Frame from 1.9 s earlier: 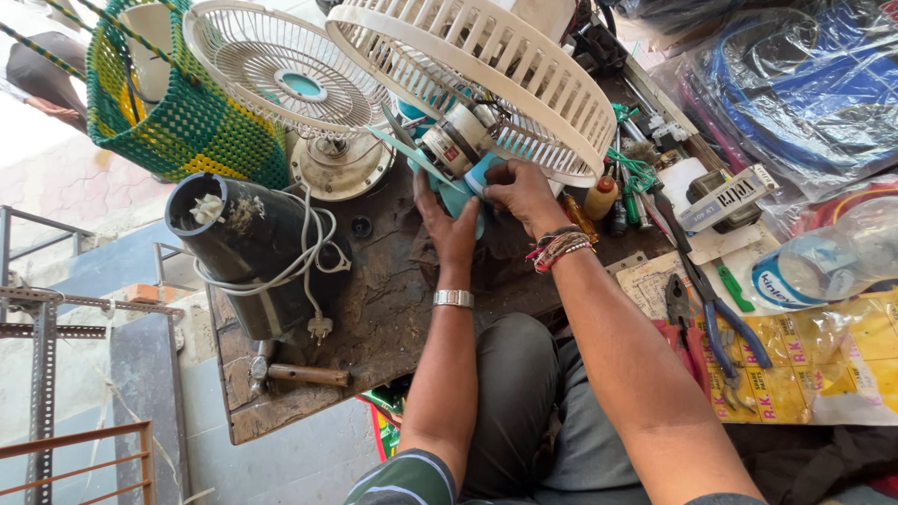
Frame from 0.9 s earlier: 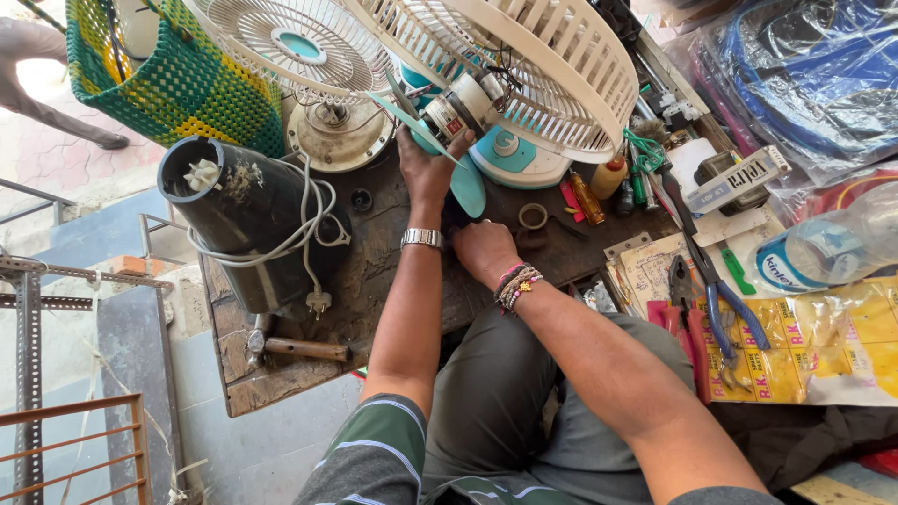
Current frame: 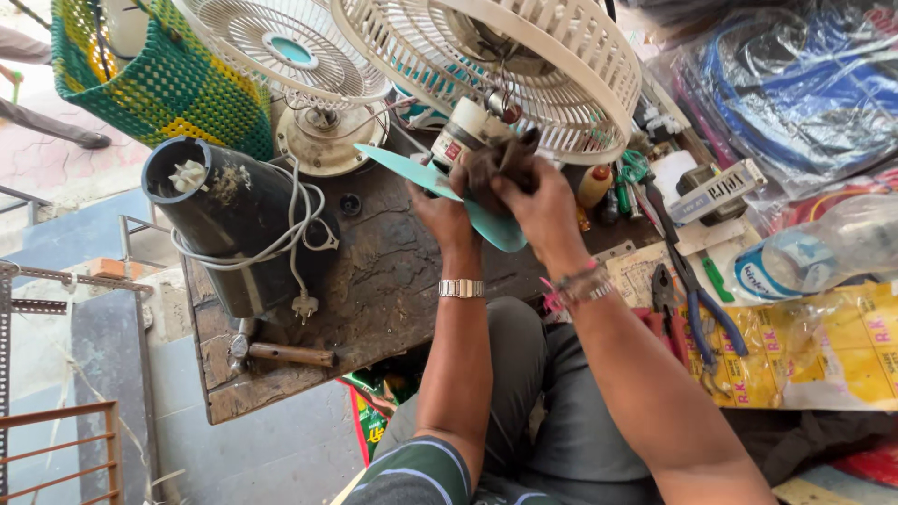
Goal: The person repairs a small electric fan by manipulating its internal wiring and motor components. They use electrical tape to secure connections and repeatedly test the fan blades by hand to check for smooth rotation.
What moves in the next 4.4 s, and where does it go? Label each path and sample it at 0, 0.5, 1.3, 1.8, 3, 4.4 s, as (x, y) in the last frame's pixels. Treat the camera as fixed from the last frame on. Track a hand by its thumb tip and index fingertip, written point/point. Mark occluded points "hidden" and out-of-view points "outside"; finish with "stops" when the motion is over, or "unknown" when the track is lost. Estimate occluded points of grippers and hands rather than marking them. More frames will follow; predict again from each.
white fan motor with teal blades: (467, 139) (467, 136) (477, 136) (472, 128) (499, 139) (458, 145)
dark brown rag: (502, 168) (509, 152) (528, 148) (522, 164) (556, 163) (452, 100)
left hand: (460, 163)/(431, 158) (466, 163)/(434, 157) (461, 151)/(444, 143) (471, 146)/(426, 141) (483, 151)/(457, 146) (495, 171)/(445, 143)
right hand: (494, 182)/(511, 171) (486, 144)/(492, 134) (524, 133)/(504, 120) (511, 157)/(510, 145) (554, 145)/(543, 138) (442, 114)/(461, 107)

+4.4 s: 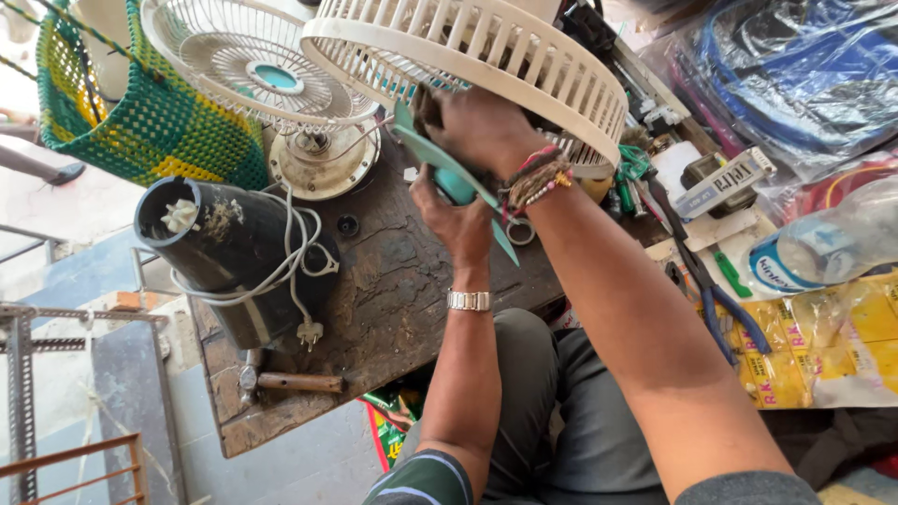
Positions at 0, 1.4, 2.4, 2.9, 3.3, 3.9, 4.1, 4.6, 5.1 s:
white fan motor with teal blades: (446, 157) (465, 158) (475, 163) (476, 176) (473, 171) (472, 170) (473, 171) stops
dark brown rag: (435, 112) (493, 285) stops
black electrical tape roll: (521, 231) (519, 232) (518, 162) (482, 123) (487, 181) (493, 176) (507, 174) (498, 153) (489, 154)
left hand: (487, 180)/(433, 155) (449, 166)/(424, 154) (465, 169)/(433, 159) (476, 178)/(437, 163) (472, 178)/(436, 160) (467, 178)/(431, 161) (469, 179)/(432, 160) (475, 180)/(439, 161) (479, 180)/(438, 160)
right hand: (427, 127)/(446, 117) (535, 227)/(521, 228) (517, 190)/(519, 175) (498, 146)/(492, 131) (504, 186)/(493, 176) (503, 201)/(499, 183) (512, 204)/(513, 179) (501, 169)/(504, 156) (506, 170)/(502, 153)

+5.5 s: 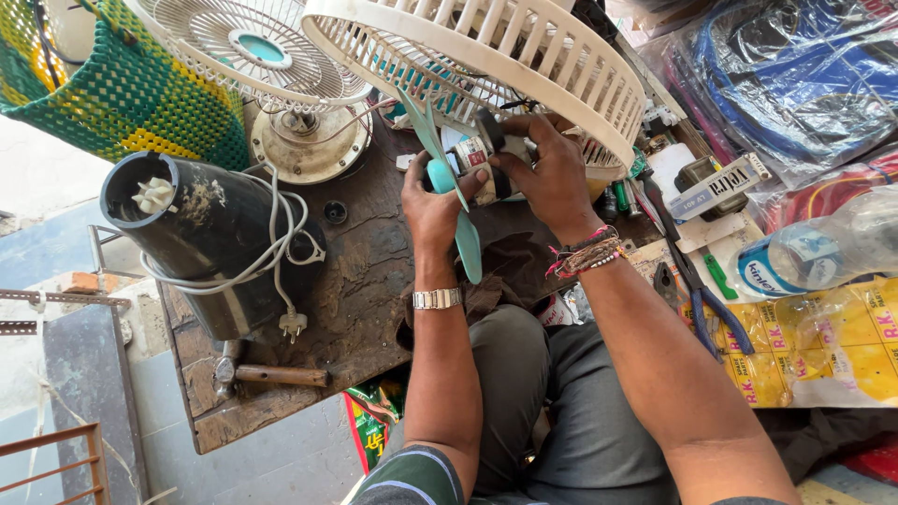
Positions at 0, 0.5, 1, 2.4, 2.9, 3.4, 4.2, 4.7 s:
white fan motor with teal blades: (476, 166) (471, 166) (474, 159) (475, 160) (485, 155) (457, 144) (447, 129) (450, 139)
black electrical tape roll: (488, 130) (481, 121) (472, 116) (455, 113) hidden hidden hidden hidden
left hand: (483, 174)/(439, 148) (480, 172)/(439, 145) (475, 172)/(435, 145) (462, 165)/(425, 148) (470, 162)/(441, 151) (445, 155)/(398, 134) (439, 140)/(394, 108) (440, 147)/(399, 124)
right hand: (495, 159)/(509, 127) (490, 169)/(489, 152) (497, 199)/(481, 148) (514, 199)/(549, 181) (523, 161)/(507, 135) (487, 202)/(480, 193) (423, 151)/(399, 144) (446, 203)/(449, 190)

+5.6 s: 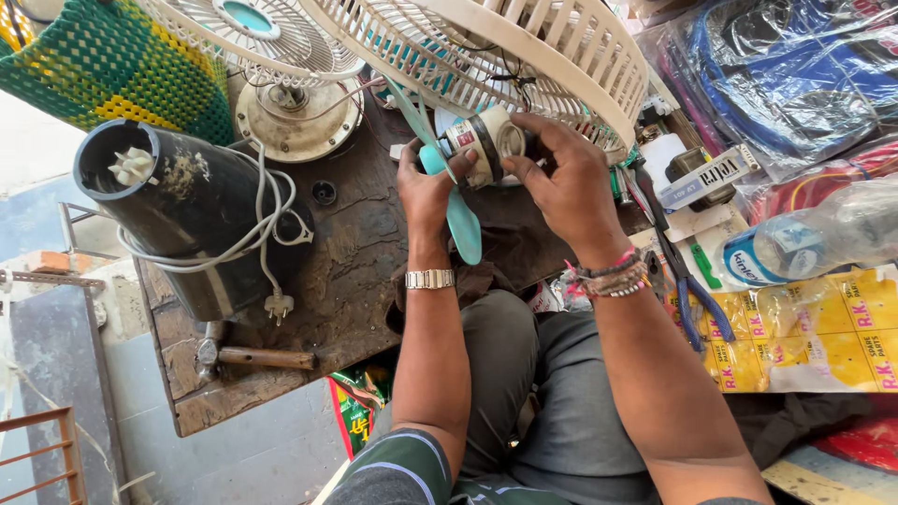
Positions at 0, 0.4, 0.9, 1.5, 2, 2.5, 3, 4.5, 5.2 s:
white fan motor with teal blades: (476, 149) (473, 152) (470, 147) (472, 148) (474, 141) (471, 144) (471, 139) (504, 154) (500, 161)
black electrical tape roll: (512, 140) (502, 123) (480, 110) (466, 103) (458, 106) (458, 106) (458, 106) (458, 106) (482, 131)
left hand: (471, 154)/(436, 135) (478, 155)/(440, 137) (475, 157)/(437, 136) (474, 157)/(437, 138) (465, 151)/(431, 134) (463, 149)/(430, 135) (467, 150)/(427, 140) (395, 93)/(411, 61) (440, 121)/(458, 105)
right hand: (507, 163)/(516, 119) (494, 150)/(500, 93) (495, 132)/(496, 101) (492, 150)/(498, 91) (489, 154)/(545, 121) (489, 152)/(522, 125) (478, 159)/(508, 140) (520, 162)/(526, 118) (514, 169)/(518, 124)

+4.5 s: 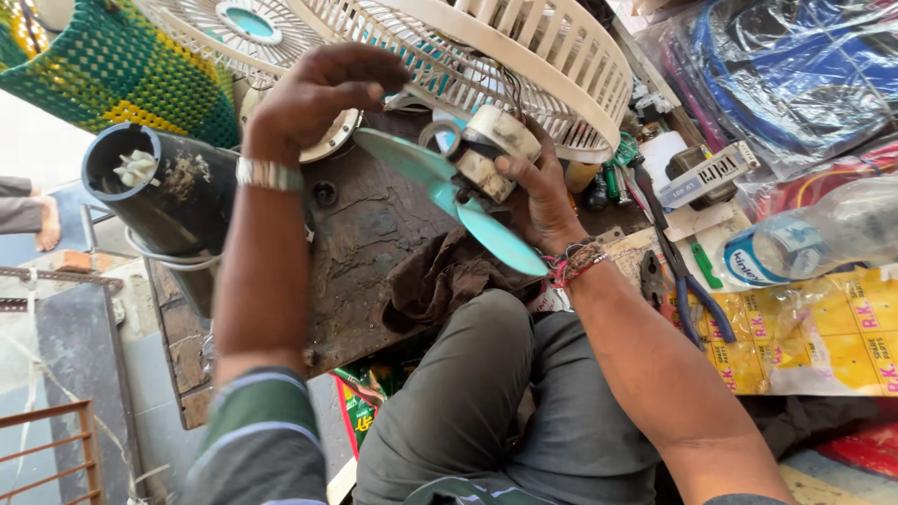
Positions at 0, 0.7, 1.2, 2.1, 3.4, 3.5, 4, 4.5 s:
white fan motor with teal blades: (492, 153) (489, 160) (481, 163) (477, 162) (479, 158) (478, 160) (468, 160) (463, 159)
black electrical tape roll: (441, 140) (449, 131) (407, 100) hidden hidden hidden hidden hidden
left hand: (381, 94)/(398, 63) (425, 121)/(444, 105) (435, 150)/(417, 122) (437, 149)/(421, 140) (459, 149)/(453, 124) (459, 163)/(452, 129) (459, 158)/(449, 98) (456, 161)/(448, 133)
right hand: (506, 161)/(516, 118) (501, 168)/(508, 124) (494, 169)/(508, 125) (499, 175)/(496, 123) (492, 165)/(518, 126) (486, 170)/(515, 125) (477, 170)/(508, 128) (475, 165)/(503, 127)

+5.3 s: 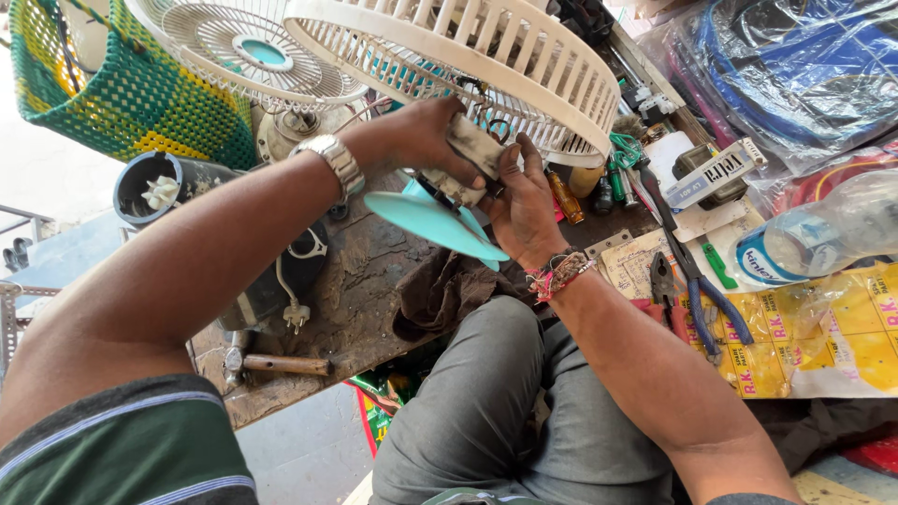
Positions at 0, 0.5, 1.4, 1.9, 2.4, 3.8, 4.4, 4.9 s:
white fan motor with teal blades: (462, 163) (447, 155) (457, 160) (449, 178) (457, 172) (448, 175) (451, 174) (453, 195)
black electrical tape roll: hidden (483, 183) (510, 182) (484, 190) (492, 182) (474, 159) (484, 191) hidden
left hand: (477, 189)/(463, 116) (454, 171)/(447, 118) (460, 172)/(457, 119) (459, 190)/(454, 142) (470, 191)/(468, 137) (462, 197)/(485, 139) (455, 192)/(472, 135) (472, 215)/(475, 185)
right hand: (513, 149)/(514, 127) (496, 188)/(491, 163) (506, 200)/(497, 191) (495, 213)/(483, 197) (506, 205)/(490, 190) (488, 187)/(521, 167) (476, 187)/(468, 171) (486, 183)/(476, 170)

